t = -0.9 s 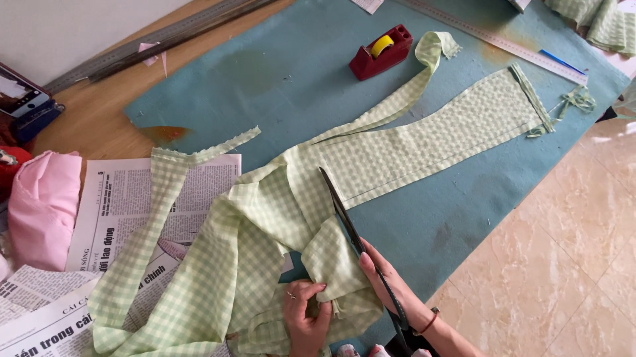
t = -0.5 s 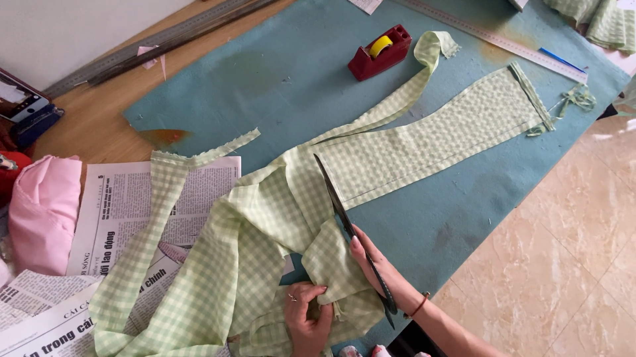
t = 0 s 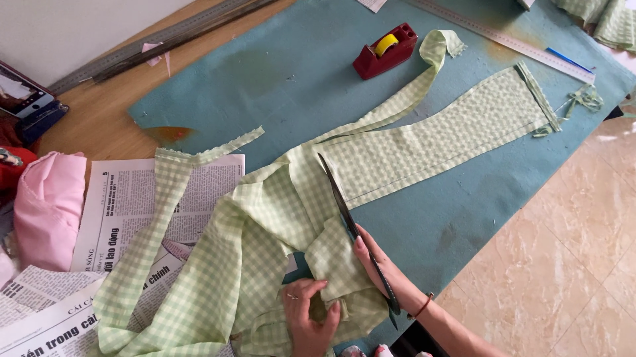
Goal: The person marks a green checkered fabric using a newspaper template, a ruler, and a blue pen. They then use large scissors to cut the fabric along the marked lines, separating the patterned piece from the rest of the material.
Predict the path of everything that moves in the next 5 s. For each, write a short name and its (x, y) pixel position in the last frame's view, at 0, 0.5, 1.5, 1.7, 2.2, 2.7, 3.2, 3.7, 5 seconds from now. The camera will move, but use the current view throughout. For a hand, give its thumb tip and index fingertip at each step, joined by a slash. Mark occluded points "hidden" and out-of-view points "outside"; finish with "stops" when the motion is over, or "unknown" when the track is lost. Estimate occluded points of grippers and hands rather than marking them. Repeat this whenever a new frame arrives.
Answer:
large black scissors: (355, 233) (350, 234) (350, 227) (350, 227) (346, 219) (350, 217) (451, 264) (539, 275) (606, 173)
large green checkered fabric: (252, 256) (275, 244) (275, 240) (275, 239) (276, 240) (281, 237) (282, 231) (291, 241) (291, 241)
left hand: (332, 299)/(319, 281) (312, 139)/(300, 136) (308, 148)/(301, 142) (308, 148)/(302, 142) (307, 146)/(303, 141) (308, 145)/(304, 139) (306, 151)/(299, 137) (400, 261)/(391, 213) (531, 126)/(528, 124)
right hand: (357, 243)/(353, 227) (355, 243)/(353, 227) (355, 239)/(352, 223) (352, 238)/(349, 223) (348, 231)/(346, 215) (348, 226)/(343, 211) (454, 277)/(442, 252) (544, 277)/(511, 274) (615, 186)/(586, 197)

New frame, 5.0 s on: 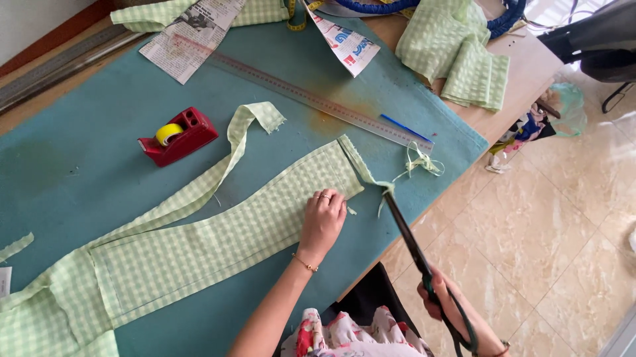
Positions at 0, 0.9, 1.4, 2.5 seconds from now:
large black scissors: (420, 261) (396, 187) (367, 169) (369, 165)
large green checkered fabric: (45, 319) (45, 319) (45, 319) outside
narrow green fabric offcut strip: (362, 169) (368, 167) (348, 164) (348, 164)
tangle of green fabric trimmings: (424, 163) (418, 173) hidden (397, 166)
left hand: (344, 203)/(341, 200) (351, 227)/(344, 204) (226, 230)/(214, 219) outside
right hand: (436, 273)/(420, 276) (406, 215)/(399, 178) (387, 195)/(379, 158) (355, 204)/(358, 181)

